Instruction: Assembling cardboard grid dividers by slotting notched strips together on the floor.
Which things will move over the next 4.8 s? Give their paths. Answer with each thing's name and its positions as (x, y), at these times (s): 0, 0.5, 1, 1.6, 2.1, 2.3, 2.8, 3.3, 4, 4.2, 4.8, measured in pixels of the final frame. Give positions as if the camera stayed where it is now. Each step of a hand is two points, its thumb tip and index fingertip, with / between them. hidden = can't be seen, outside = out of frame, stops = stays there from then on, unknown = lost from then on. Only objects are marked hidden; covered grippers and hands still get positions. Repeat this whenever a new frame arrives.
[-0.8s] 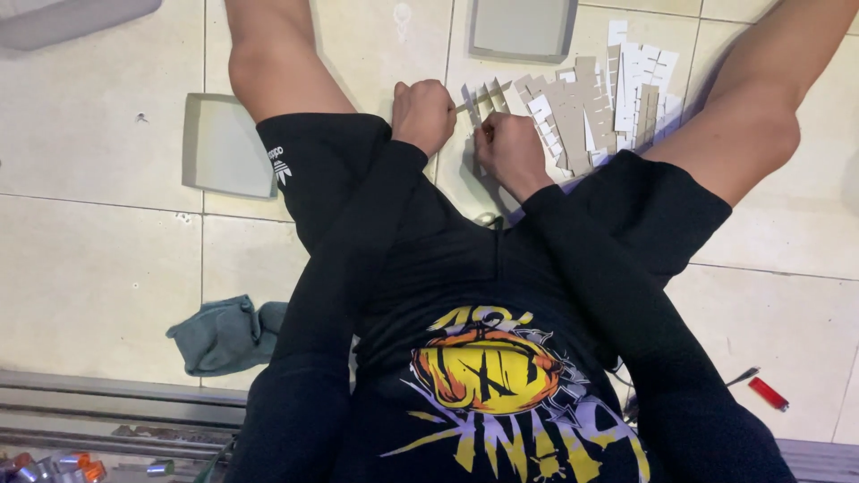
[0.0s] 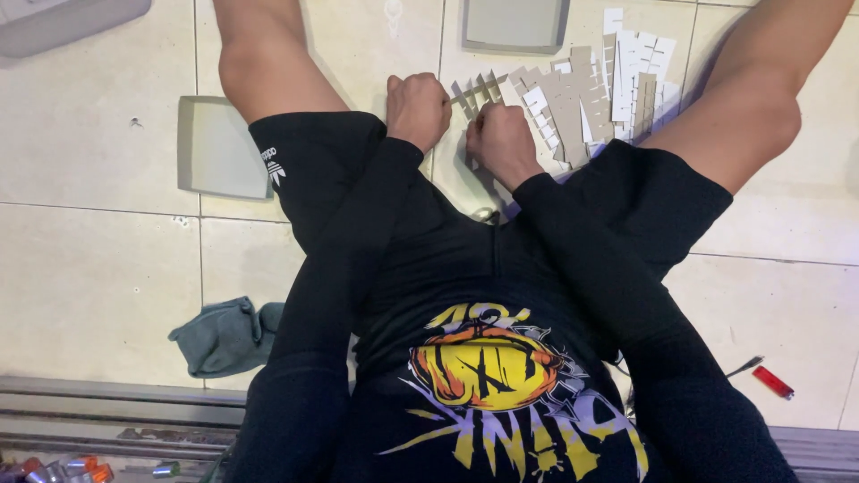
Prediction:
cardboard grid divider assembly: (483, 91) (485, 92) (486, 114) (485, 115) (486, 112) (483, 111) (486, 88) (485, 91) (484, 116) (482, 115) (480, 99)
notched cardboard strip: (565, 117) (565, 117) (561, 110) (567, 113) (577, 98) (500, 112) (465, 106) (462, 103) hidden hidden hidden
notched cardboard strip: (587, 89) (587, 89) (587, 89) (587, 89) (587, 89) (587, 89) (587, 89) (587, 89) (584, 96) (564, 63) (437, 110)
left hand: (439, 101)/(436, 116) (442, 100)/(439, 115) (424, 109)/(436, 112) (418, 116)/(431, 113) (420, 108)/(428, 120) (423, 105)/(428, 119) (426, 103)/(431, 115) (427, 101)/(431, 115) (421, 109)/(433, 116) (418, 107)/(431, 118) (424, 100)/(428, 114)
right hand: (476, 125)/(479, 134) (473, 128)/(478, 140) (562, 130)/(575, 124) (573, 119)/(573, 119) (584, 98)/(577, 101) (505, 104)/(507, 112) (470, 120)/(470, 95) (467, 125)/(468, 115) (604, 108)/(599, 102) (579, 75)/(574, 86) (456, 126)/(468, 134)

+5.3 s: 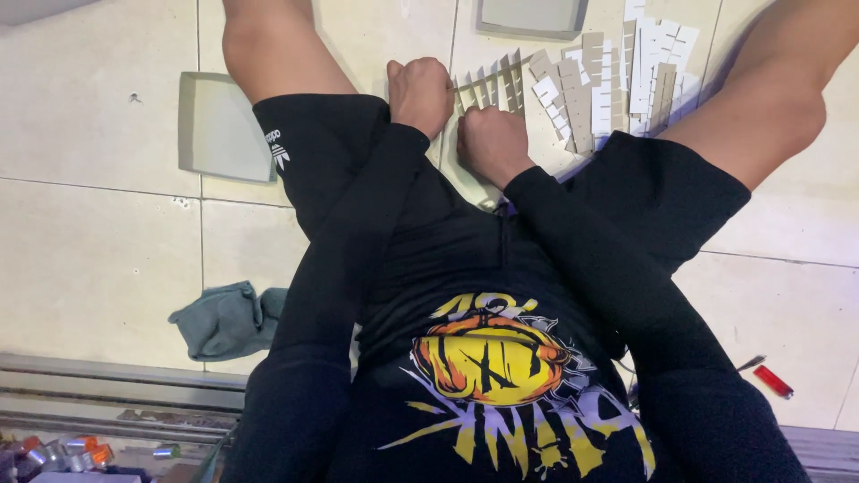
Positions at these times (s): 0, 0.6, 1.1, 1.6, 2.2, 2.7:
cardboard grid divider assembly: (494, 90) (491, 106) (489, 94) (494, 105) (467, 113) (509, 91)
left hand: (435, 89)/(440, 104) (470, 89)/(442, 123) (465, 105)/(449, 129) (470, 110)/(457, 131) (463, 105)/(458, 115) (496, 65)/(491, 59)
right hand: (467, 125)/(480, 136) (515, 62)/(524, 41) (492, 121)/(506, 135) (535, 60)/(529, 39) (473, 135)/(474, 119) (512, 83)/(524, 54)

